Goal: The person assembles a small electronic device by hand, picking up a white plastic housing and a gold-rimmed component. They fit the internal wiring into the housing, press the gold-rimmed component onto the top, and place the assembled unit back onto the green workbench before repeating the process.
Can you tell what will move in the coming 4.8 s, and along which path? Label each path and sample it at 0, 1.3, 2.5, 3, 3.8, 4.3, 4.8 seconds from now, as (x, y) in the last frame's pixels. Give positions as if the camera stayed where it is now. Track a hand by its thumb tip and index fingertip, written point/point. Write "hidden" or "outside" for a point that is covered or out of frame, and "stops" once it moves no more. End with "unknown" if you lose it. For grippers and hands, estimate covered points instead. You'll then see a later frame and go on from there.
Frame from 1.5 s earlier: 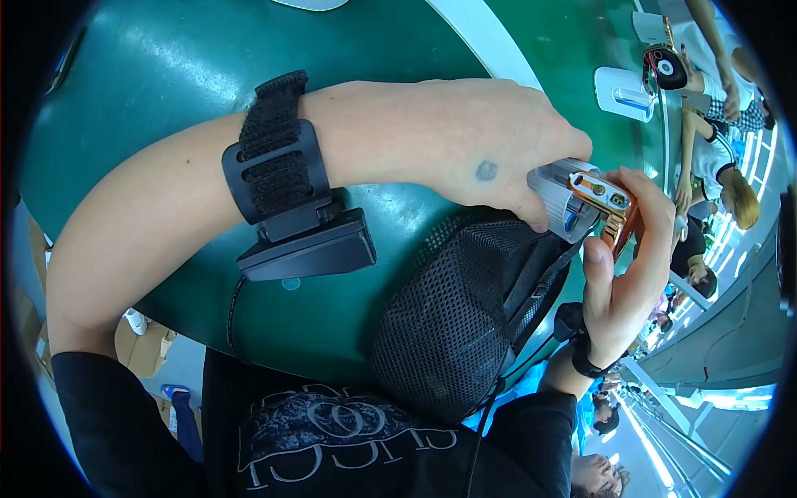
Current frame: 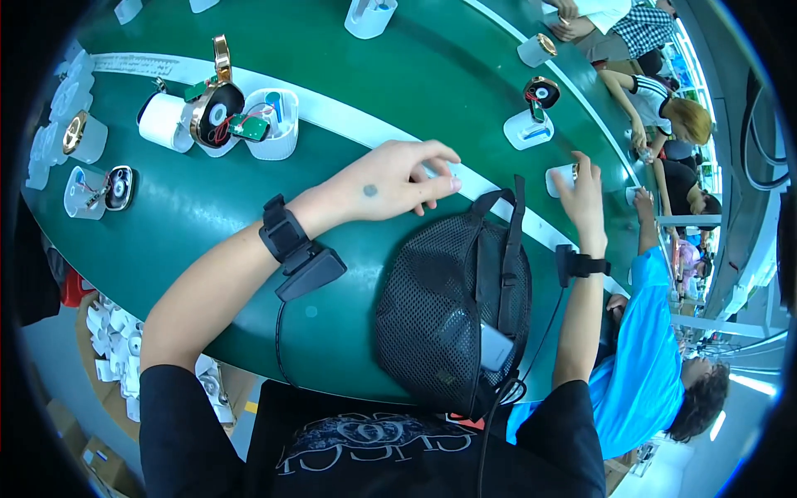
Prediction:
white ribbed device with gold cap: (562, 179) (565, 207) (565, 207) (565, 207) (565, 207) hidden hidden
white ribbed device with gold cap: (529, 124) (471, 185) (472, 194) (471, 200) (482, 195) (484, 189) (489, 186)
left hand: (456, 181)/(457, 162) (469, 213)/(467, 179) (468, 206)/(456, 189) (463, 236)/(454, 201) (468, 230)/(463, 195) (467, 222)/(461, 187) (461, 217)/(453, 193)
right hand: (558, 173)/(579, 155) (509, 134)/(466, 136) (496, 167)/(466, 143) (484, 202)/(476, 164) (478, 191)/(479, 164) (473, 185)/(475, 157) (480, 187)/(475, 161)

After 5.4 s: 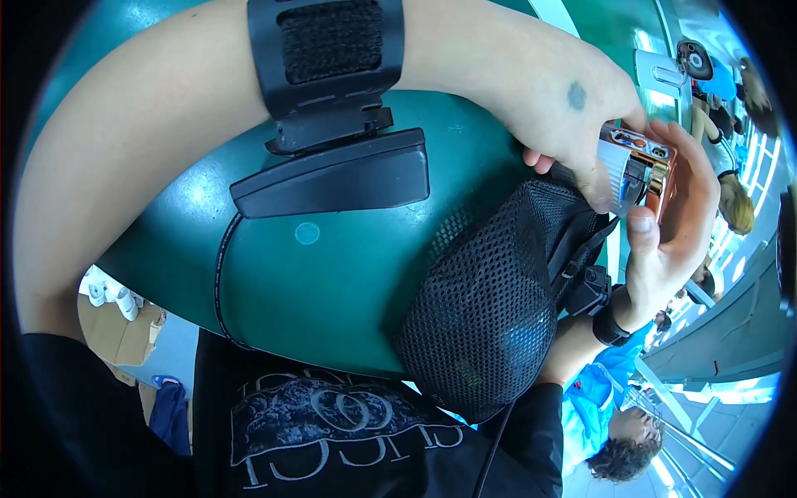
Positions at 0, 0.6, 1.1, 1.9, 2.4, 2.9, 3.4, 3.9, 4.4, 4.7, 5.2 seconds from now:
white ribbed device with gold cap: (629, 172) (656, 167) (696, 185) (699, 123) (692, 137) (690, 153) (712, 160) (703, 153) (708, 153) (689, 175) (693, 167)
left hand: (628, 205)/(600, 158) (627, 216)/(591, 143) (626, 193)/(619, 92) (614, 117)/(639, 34) (644, 151)/(636, 53) (620, 152)/(650, 71) (637, 144)/(647, 63) (638, 144)/(646, 64) (664, 137)/(643, 63) (672, 110)/(600, 96) (659, 114)/(610, 91)
right hand: (632, 203)/(676, 128) (709, 170)/(660, 105) (702, 156)/(672, 102) (624, 132)/(646, 85) (595, 137)/(635, 84) (607, 172)/(637, 115) (579, 179)/(697, 106) (567, 176)/(682, 100) (639, 121)/(624, 82) (666, 120)/(598, 111) (681, 137)/(602, 96)

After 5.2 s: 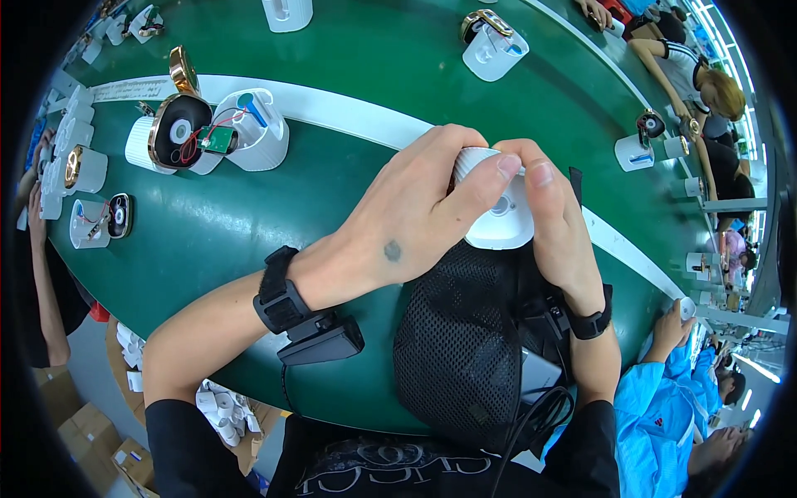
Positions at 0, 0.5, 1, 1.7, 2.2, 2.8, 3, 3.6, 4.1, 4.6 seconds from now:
white ribbed device with gold cap: (496, 199) (620, 116) (611, 169) (611, 169) (611, 169) (611, 169) (611, 169) (611, 169) (611, 169) hidden
white ribbed device with gold cap: (493, 49) (493, 49) (493, 49) (478, 180) (480, 216) (470, 177) (455, 162) (463, 201) (453, 172) (442, 175)
left hand: (496, 160)/(484, 159) (479, 157)/(453, 91) (466, 167)/(460, 110) (497, 235)/(487, 137) (474, 264)/(494, 175) (444, 199)/(476, 123) (439, 188)/(476, 141) (446, 209)/(471, 167) (466, 195)/(485, 141) (465, 160)/(469, 129)
right hand: (533, 154)/(486, 164) (596, 121)/(632, 113) (535, 95)/(579, 54) (523, 192)/(521, 138) (525, 202)/(481, 144) (511, 173)/(481, 147) (493, 136)/(455, 138) (485, 210)/(454, 190) (491, 137)/(486, 196) (507, 187)/(517, 153)

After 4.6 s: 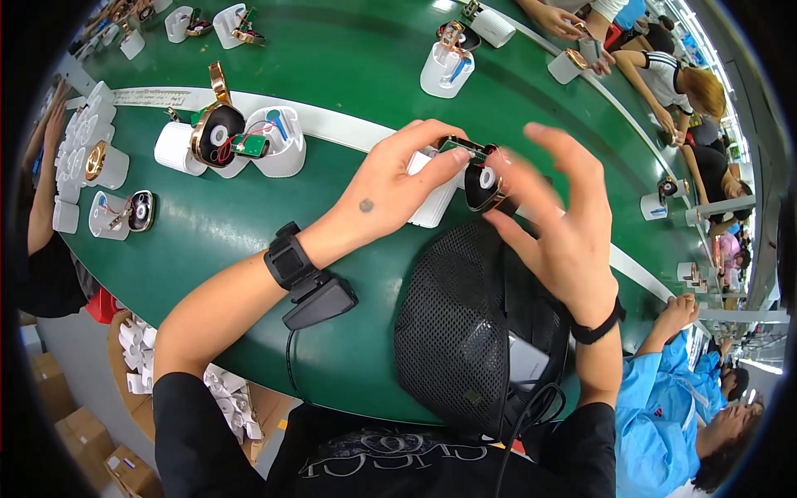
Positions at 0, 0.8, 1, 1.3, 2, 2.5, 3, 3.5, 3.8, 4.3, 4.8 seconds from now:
white ribbed device with gold cap: (443, 182) (475, 178) (481, 176) (485, 169) (481, 175) (481, 185) (489, 189) (499, 178) (503, 178) (512, 179) (513, 180)
left hand: (463, 169)/(466, 142) (466, 213)/(468, 156) (476, 208)/(471, 152) (480, 202)/(483, 167) (475, 206)/(468, 174) (459, 176)/(465, 177) (467, 185)/(472, 177) (490, 212)/(482, 178) (489, 211)/(482, 175) (494, 215)/(488, 177) (492, 213)/(489, 172)
right hand: (497, 188)/(506, 161) (507, 167)/(479, 129) (508, 161)/(483, 123) (506, 178)/(503, 113) (473, 125)/(453, 150) (465, 149)/(458, 135) (469, 198)/(469, 138) (485, 184)/(483, 137) (490, 185)/(487, 137) (495, 196)/(489, 142) (497, 193)/(485, 140)

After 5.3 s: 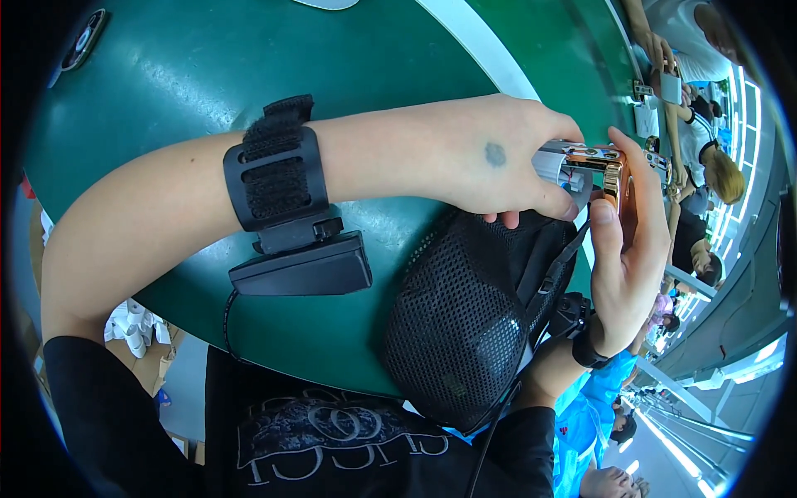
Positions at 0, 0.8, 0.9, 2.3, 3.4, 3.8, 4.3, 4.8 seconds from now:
white ribbed device with gold cap: (577, 174) (563, 172) (567, 175) (585, 226) (575, 197) (564, 210) stops
left hand: (575, 215)/(571, 159) (596, 181)/(575, 168) (597, 181)/(574, 169) (551, 259)/(614, 192) (519, 211)/(579, 158) (551, 238)/(564, 188) (540, 228)/(571, 180) (544, 248)/(561, 187)
right hand: (605, 197)/(616, 138) (535, 179)/(571, 128) (536, 179)/(572, 126) (575, 260)/(596, 261) (617, 202)/(622, 160) (595, 222)/(610, 173) (614, 213)/(610, 177) (628, 235)/(625, 189)

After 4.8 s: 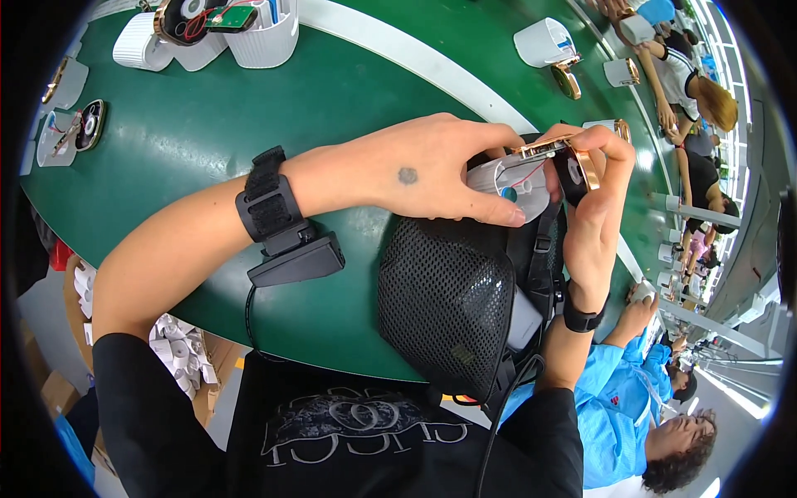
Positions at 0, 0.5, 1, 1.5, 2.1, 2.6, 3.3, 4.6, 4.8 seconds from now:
white ribbed device with gold cap: (523, 181) (517, 170) (499, 148) (506, 149) (511, 163) (519, 166) (513, 162) stops
left hand: (511, 220)/(520, 160) (507, 202)/(522, 131) (474, 169)/(476, 102) (482, 183)/(485, 103) (483, 194)/(511, 121) (517, 203)/(522, 140) (515, 174)/(522, 141) (534, 189)/(539, 140) (516, 203)/(519, 152)
right hand: (580, 180)/(573, 139) (591, 158)/(581, 145) (555, 218)/(543, 188) (581, 159)/(574, 138) (553, 186)/(553, 175) (565, 180)/(547, 130) (535, 172)/(540, 123) (535, 183)/(550, 129) (521, 188)/(527, 132)

